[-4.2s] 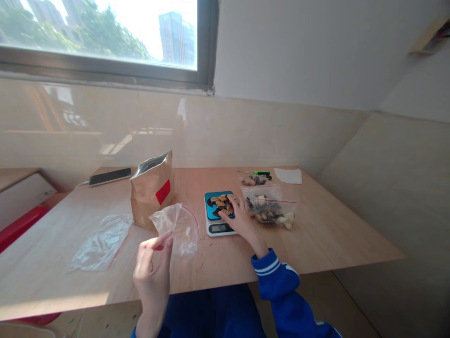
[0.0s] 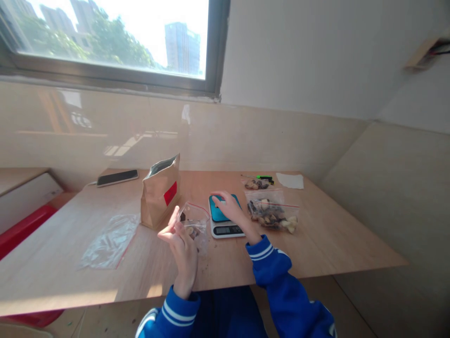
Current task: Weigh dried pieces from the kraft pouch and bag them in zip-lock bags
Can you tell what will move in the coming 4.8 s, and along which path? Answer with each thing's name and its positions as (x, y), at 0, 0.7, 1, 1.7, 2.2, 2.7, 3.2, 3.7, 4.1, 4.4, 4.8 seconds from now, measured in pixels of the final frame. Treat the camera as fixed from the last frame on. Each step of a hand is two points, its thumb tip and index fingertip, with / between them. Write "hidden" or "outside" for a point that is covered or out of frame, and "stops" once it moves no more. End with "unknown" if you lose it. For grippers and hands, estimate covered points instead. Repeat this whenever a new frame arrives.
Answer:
clear zip-lock bag: (195, 230) (195, 231) (204, 232) (214, 267) (219, 263) (227, 263) (225, 267) (234, 271) (223, 268) (225, 269) (229, 272)
bunch of brown dried slices: (192, 232) (195, 233) (204, 237) (209, 275) (212, 266) (222, 267) (219, 274) (228, 276) (221, 281) (221, 279) (225, 275)
right hand: (211, 200)/(208, 196) (211, 203)/(206, 195) (214, 236)/(214, 215) (270, 245)/(254, 249) (250, 244)/(242, 239) (262, 251)/(252, 245) (265, 258)/(254, 254) (278, 255)/(269, 256) (261, 253)/(253, 249) (254, 249)/(244, 250) (259, 249)/(251, 247)

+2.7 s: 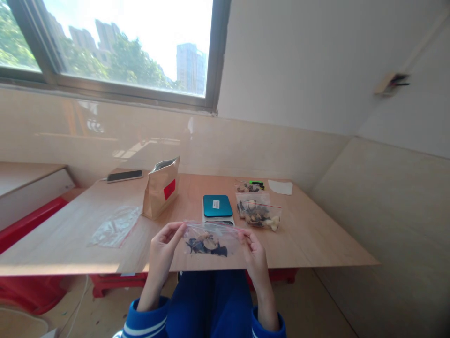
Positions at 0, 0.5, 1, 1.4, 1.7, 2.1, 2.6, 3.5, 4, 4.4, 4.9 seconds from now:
left hand: (186, 226)/(185, 226) (180, 226)/(180, 226) (183, 231)/(181, 231) (180, 226)/(180, 225) (184, 227)/(185, 226) (187, 229)/(189, 229) (190, 233)/(192, 229) (189, 233)/(188, 230) (194, 231)/(195, 232) (194, 232)/(194, 236) (199, 235)/(200, 235)
right hand: (239, 233)/(234, 232) (240, 238)/(234, 237) (249, 234)/(245, 237) (236, 231)/(231, 231) (232, 230)/(225, 233) (235, 229)/(231, 230) (237, 229)/(229, 231) (226, 234)/(222, 234) (226, 230)/(222, 232) (229, 230)/(225, 235) (222, 233)/(218, 234)

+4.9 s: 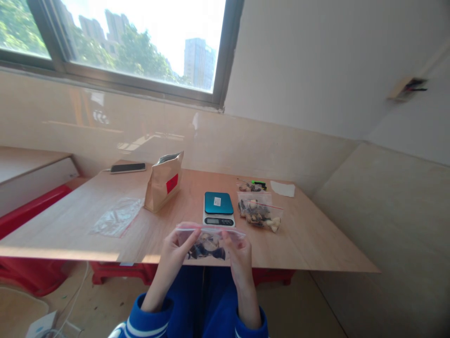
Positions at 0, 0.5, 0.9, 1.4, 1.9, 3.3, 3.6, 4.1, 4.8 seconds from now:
clear zip-lock bag: (208, 244) (208, 244) (207, 245) (205, 247) (202, 248) (261, 222) stops
kraft pouch with red label: (164, 182) (164, 182) (164, 182) (164, 182) (164, 182) (166, 177) (170, 193) (182, 212) (182, 203)
bunch of brown dried slices: (207, 247) (207, 247) (206, 250) (203, 250) (200, 252) (260, 228) stops
left hand: (200, 230)/(200, 230) (197, 229)/(197, 230) (200, 235)/(202, 228) (201, 235)/(202, 237) (203, 234)/(204, 236) (166, 161)/(167, 165) (159, 183)/(164, 181) (185, 236)/(193, 222) (178, 193)/(186, 193)
right hand: (223, 230)/(219, 231) (220, 228)/(217, 229) (215, 234)/(212, 230) (213, 234)/(211, 236) (207, 236)/(207, 233) (215, 197)/(211, 186) (176, 207)/(169, 205) unknown

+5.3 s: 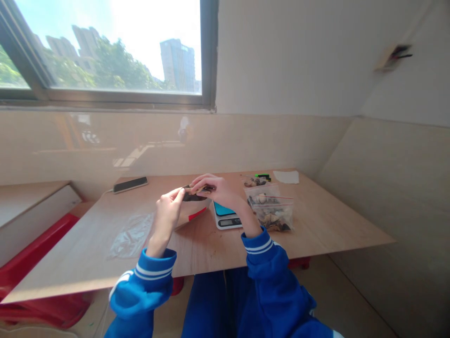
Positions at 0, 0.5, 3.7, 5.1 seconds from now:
kraft pouch with red label: (193, 207) (193, 198) (206, 191) (187, 190)
bunch of brown dried slices: (208, 189) (228, 171) (226, 206) (226, 206)
left hand: (184, 190)/(188, 190) (182, 184)/(187, 188) (197, 192)/(199, 180) (161, 188)/(161, 185)
right hand: (198, 194)/(193, 194) (224, 175)/(224, 171) (190, 194)/(188, 201) (236, 205)/(234, 203)

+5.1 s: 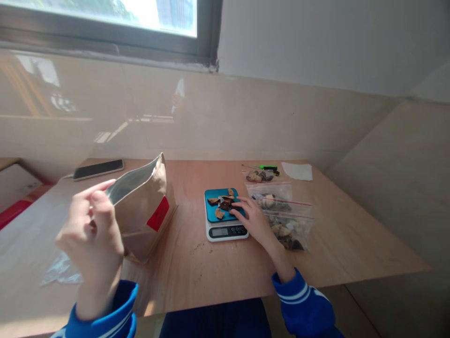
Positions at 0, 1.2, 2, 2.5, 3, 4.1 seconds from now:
kraft pouch with red label: (143, 210) (157, 210) (169, 222) (206, 204) (143, 219) (146, 219)
left hand: (99, 197)/(113, 185) (131, 218)/(138, 197) (182, 243)/(191, 212) (155, 236)/(170, 206) (90, 239)/(106, 222) (95, 238)/(113, 216)
right hand: (234, 209)/(232, 205) (176, 201)/(168, 218) unknown

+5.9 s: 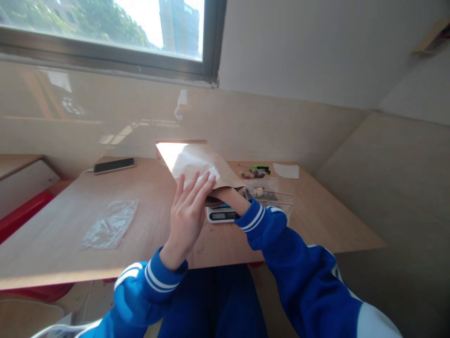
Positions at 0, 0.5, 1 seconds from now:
kraft pouch with red label: (198, 169) (201, 184) (195, 207)
left hand: (201, 195)/(217, 177) (187, 191)/(202, 171) (179, 194)/(184, 181)
right hand: (186, 189)/(175, 171) (179, 183)/(165, 175) unknown

